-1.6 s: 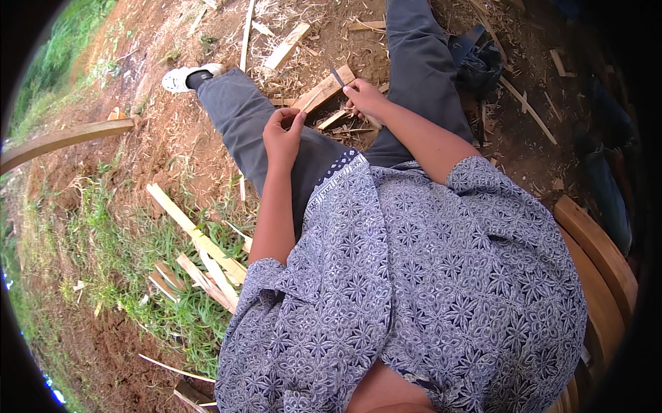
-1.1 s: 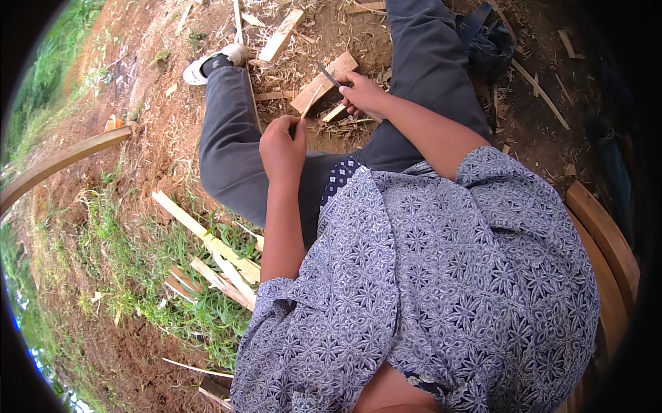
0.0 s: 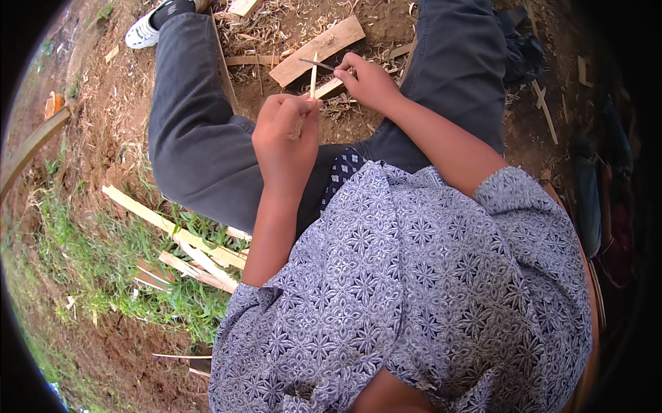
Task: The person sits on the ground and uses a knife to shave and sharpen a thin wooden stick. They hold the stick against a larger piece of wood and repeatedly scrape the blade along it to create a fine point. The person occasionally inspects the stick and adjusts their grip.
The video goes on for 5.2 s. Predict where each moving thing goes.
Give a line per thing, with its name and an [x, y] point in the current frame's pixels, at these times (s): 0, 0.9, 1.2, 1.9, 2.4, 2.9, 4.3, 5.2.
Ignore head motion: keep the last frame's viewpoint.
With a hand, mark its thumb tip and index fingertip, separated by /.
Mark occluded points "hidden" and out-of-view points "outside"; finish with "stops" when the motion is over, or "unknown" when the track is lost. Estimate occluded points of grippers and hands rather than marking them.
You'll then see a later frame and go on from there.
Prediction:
small knife: [326, 67] [326, 61] [311, 77] [325, 54] [310, 77] [313, 74] [327, 67] [328, 56]
right hand: [335, 74]/[341, 72] [331, 68]/[343, 71] [320, 82]/[336, 84] [330, 61]/[345, 68] [319, 83]/[339, 83] [321, 78]/[338, 84] [333, 71]/[352, 77] [335, 65]/[347, 71]

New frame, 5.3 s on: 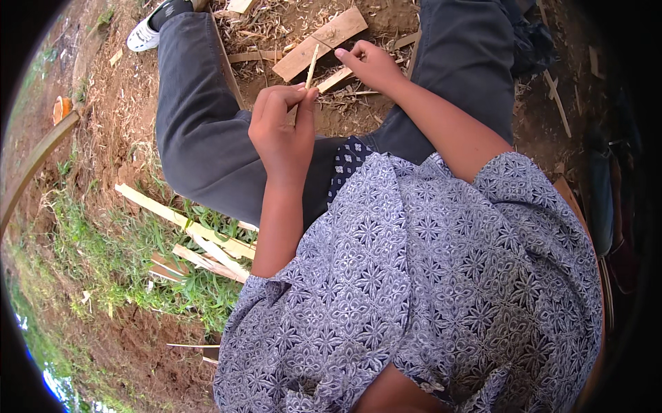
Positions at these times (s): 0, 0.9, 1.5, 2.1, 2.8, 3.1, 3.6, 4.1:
small knife: [330, 47] [318, 57] [320, 58] [311, 60] [315, 56] [316, 55] [315, 50] [303, 33]
thin wooden stick: [311, 69] [302, 65] [303, 66] [306, 67] [306, 65] [307, 65] [297, 58] [283, 39]
left hand: [311, 90]/[300, 96] [290, 85]/[282, 96] [293, 85]/[284, 96] [299, 86]/[290, 95] [298, 87]/[289, 96] [302, 85]/[292, 93] [280, 77]/[274, 90] [269, 31]/[256, 43]
right hand: [337, 56]/[349, 61] [323, 67]/[332, 68] [325, 64]/[338, 64] [319, 68]/[329, 67] [322, 62]/[332, 66] [323, 60]/[336, 62] [321, 53]/[333, 65] [316, 61]/[312, 33]

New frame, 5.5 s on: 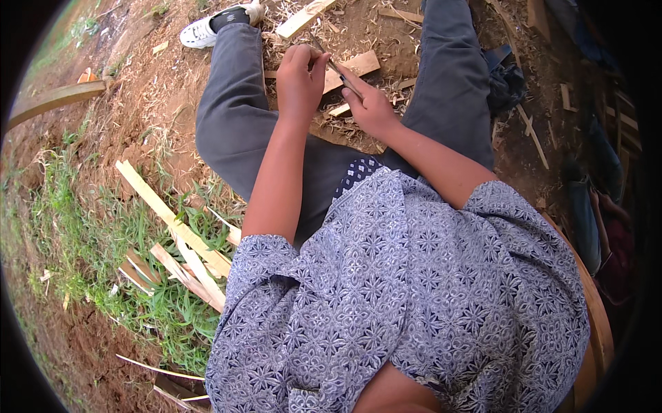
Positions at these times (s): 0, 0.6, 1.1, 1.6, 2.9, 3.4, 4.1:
small knife: [338, 71] [349, 81] [340, 75] [348, 78] [356, 89] [351, 87] [358, 91]
thin wooden stick: [328, 64] [337, 68] [334, 67] [335, 65] [337, 69] stops
left hand: [330, 55]/[317, 60] [332, 56]/[319, 60] [330, 55]/[317, 59] [324, 55]/[313, 60] [323, 62]/[309, 68] [325, 74]/[315, 78] [329, 71]/[319, 73]
right hand: [351, 96]/[345, 73] [360, 103]/[356, 81] [352, 97]/[346, 71] [355, 97]/[351, 79] [365, 108]/[360, 90] [354, 98]/[353, 89] [362, 102]/[365, 97]

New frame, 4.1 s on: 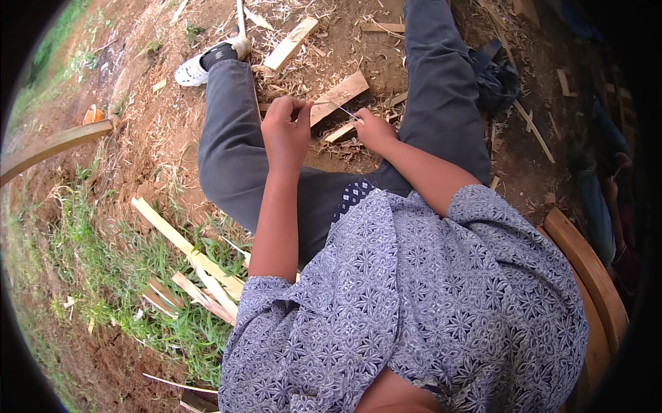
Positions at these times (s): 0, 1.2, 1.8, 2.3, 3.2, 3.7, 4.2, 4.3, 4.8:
small knife: [348, 113] [348, 115] [336, 123] [351, 114] [346, 120] [351, 109] [341, 122] stops
thin wooden stick: [320, 103] [328, 108] [336, 130] [336, 129] [336, 123] [333, 118] [337, 121] stops
left hand: [310, 104]/[301, 108] [322, 123]/[316, 121] [346, 162]/[338, 162] [348, 161]/[343, 159] [347, 158]/[347, 149] [344, 144]/[342, 142] [346, 146]/[344, 146] [348, 148]/[345, 148] [353, 147]/[348, 148]
right hand: [352, 123]/[355, 117] [354, 124]/[356, 121] [347, 127]/[355, 127] [359, 116]/[368, 117] [354, 122]/[370, 125] [355, 113]/[359, 120] [349, 126]/[356, 125] stops

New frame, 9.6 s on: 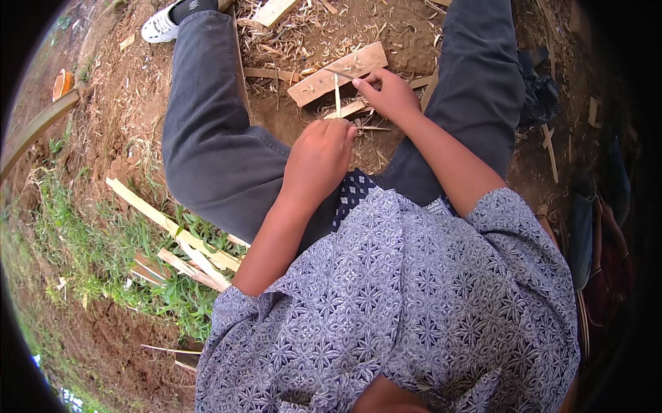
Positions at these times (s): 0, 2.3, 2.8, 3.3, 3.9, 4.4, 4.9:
small knife: [344, 76] [341, 82] [329, 80] [345, 81] [353, 80] [339, 89] [339, 87]
right hand: [354, 85]/[366, 85] [348, 90]/[361, 95] [339, 88]/[349, 89] [353, 88]/[361, 90] [361, 90]/[372, 93] [354, 94]/[364, 94] [348, 97]/[358, 97]

